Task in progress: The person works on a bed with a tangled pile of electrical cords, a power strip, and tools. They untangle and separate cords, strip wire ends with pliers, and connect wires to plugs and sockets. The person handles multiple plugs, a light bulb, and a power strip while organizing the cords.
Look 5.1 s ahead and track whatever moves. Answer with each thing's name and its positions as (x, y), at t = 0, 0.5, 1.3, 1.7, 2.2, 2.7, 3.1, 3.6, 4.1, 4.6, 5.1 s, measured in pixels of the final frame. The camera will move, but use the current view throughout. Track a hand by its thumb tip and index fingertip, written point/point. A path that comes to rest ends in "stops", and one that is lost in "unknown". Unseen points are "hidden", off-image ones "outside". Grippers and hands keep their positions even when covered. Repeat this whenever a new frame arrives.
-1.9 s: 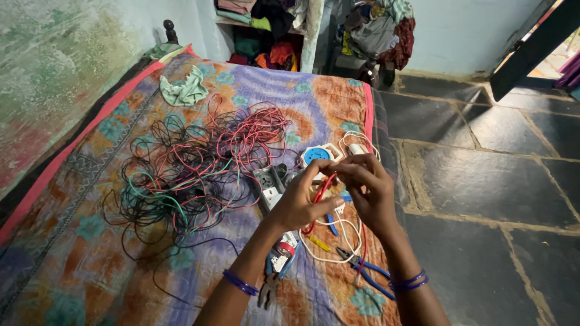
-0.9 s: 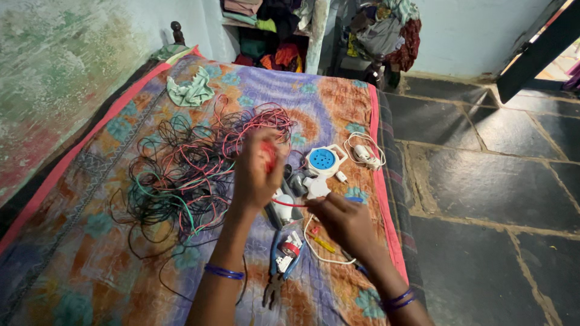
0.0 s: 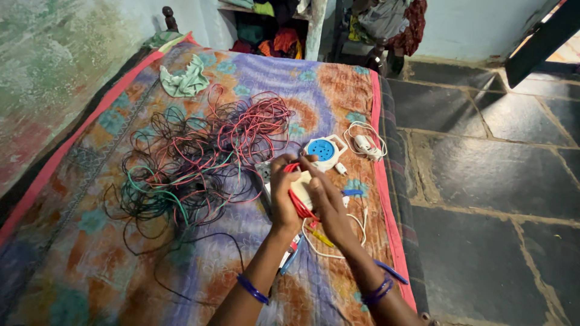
cream charger with red cable: (302, 191) (309, 180) (358, 158) (366, 154) (352, 136) (354, 132) (349, 144) stops
green and red twisted wire: (161, 193) (161, 193) (161, 193) (161, 193) (161, 193) (161, 193) (161, 193) (161, 193) (208, 153) (175, 184) (216, 176)
left hand: (294, 176)/(293, 161) (295, 178)/(293, 166) (334, 179)/(331, 174) (329, 186)/(327, 182) (325, 188)/(323, 185) (318, 185)/(317, 181) (274, 179)/(266, 170) (228, 201)/(223, 194) (199, 139)/(196, 145) (247, 134)/(245, 124) (266, 174)/(261, 179)
right hand: (314, 180)/(305, 161) (311, 190)/(306, 179) (363, 174)/(360, 167) (367, 163)/(375, 158) (353, 152)/(356, 143) (357, 154)/(365, 145) (339, 186)/(344, 180) (334, 180)/(339, 177) (318, 163)/(320, 159) (271, 135)/(272, 135) (257, 151)/(256, 156)

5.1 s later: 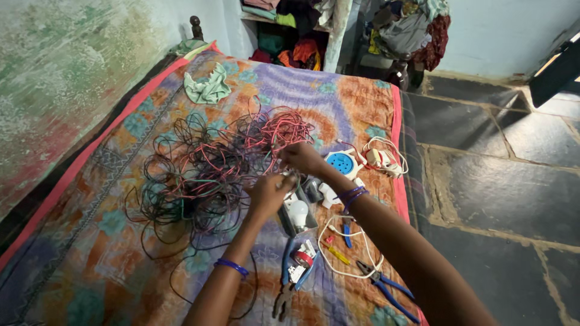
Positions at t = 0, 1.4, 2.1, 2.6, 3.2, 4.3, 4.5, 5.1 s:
black bulb holder: hidden (258, 161) (366, 156) (365, 164) (366, 169) (400, 172) (405, 166) (439, 156)
black bulb holder cap: hidden hidden (356, 158) (354, 166) hidden (342, 182) (331, 174) (326, 166)
green and red twisted wire: (245, 177) (234, 179) (247, 181) (243, 181) (241, 182) (373, 176) (376, 168) (384, 156)
left hand: (293, 178)/(287, 182) (254, 160)/(255, 159) (350, 168)/(351, 147) (367, 175)/(358, 159) (370, 182)/(359, 163) (361, 198)/(345, 195) (355, 185)/(338, 186) (339, 169)/(327, 167)
right hand: (284, 154)/(283, 159) (311, 213)/(307, 206) (377, 156)/(369, 148) (376, 163)/(375, 161) (381, 161)/(381, 167) (409, 155)/(393, 167) (423, 149)/(404, 163) (457, 141)/(438, 138)

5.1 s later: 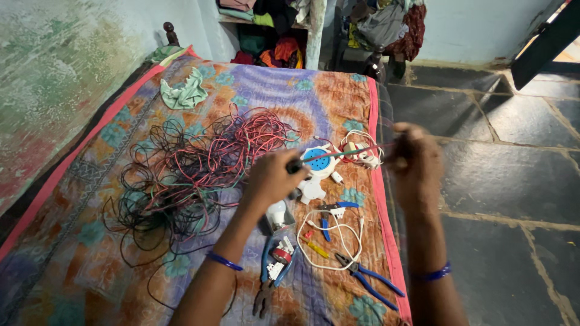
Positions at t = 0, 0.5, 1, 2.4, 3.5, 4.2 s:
black bulb holder: (400, 149) (538, 141) (435, 156) (489, 164) (409, 163) (337, 172)
black bulb holder cap: (294, 166) (214, 165) hidden hidden hidden (255, 255)
green and red twisted wire: (344, 153) (367, 152) (288, 128) (256, 172) (300, 186) (295, 192)
left hand: (307, 168)/(295, 167) (222, 161)/(220, 159) (248, 122)/(240, 124) (202, 167)/(188, 171) (261, 207)/(249, 203) (284, 162)/(283, 155)
right hand: (415, 133)/(398, 131) (573, 136)/(535, 139) (452, 131)/(442, 134) (515, 138)/(499, 141) (416, 140)/(414, 146) (331, 164)/(330, 160)

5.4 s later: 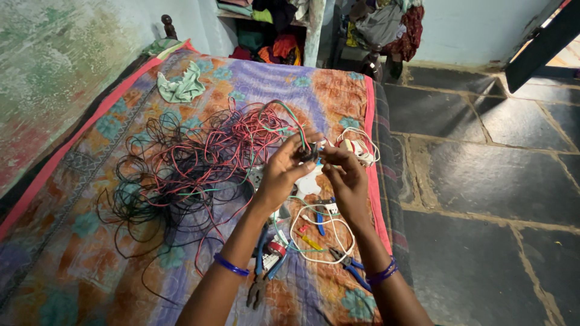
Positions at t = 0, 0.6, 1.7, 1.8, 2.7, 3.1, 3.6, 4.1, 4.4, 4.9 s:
black bulb holder: (307, 154) (312, 164) (312, 172) stops
green and red twisted wire: (288, 110) (294, 124) (293, 133) (293, 133) (289, 136) stops
left hand: (313, 165)/(312, 131) (320, 172)/(316, 142) (315, 182)/(311, 153) (314, 183)/(311, 154) (311, 182)/(309, 155) stops
right hand: (325, 166)/(326, 152) (321, 167)/(328, 164) (322, 170)/(325, 166) (321, 170)/(326, 166) (319, 173)/(325, 166) (319, 177)/(320, 167) (319, 175)/(322, 166) (321, 176)/(322, 169) (316, 173)/(321, 168) (323, 176)/(325, 168)

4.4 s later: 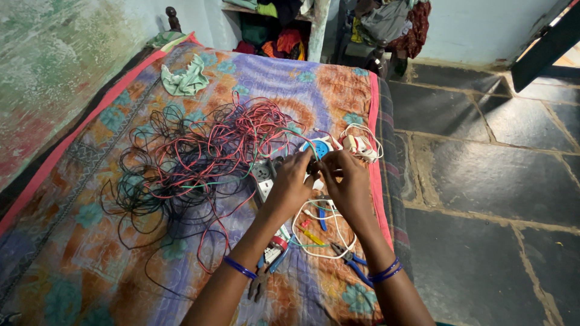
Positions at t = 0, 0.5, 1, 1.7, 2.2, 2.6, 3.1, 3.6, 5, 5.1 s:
right hand: (320, 166)/(325, 160) (326, 169)/(329, 161) (330, 160)/(329, 164) (318, 169)/(324, 167) stops

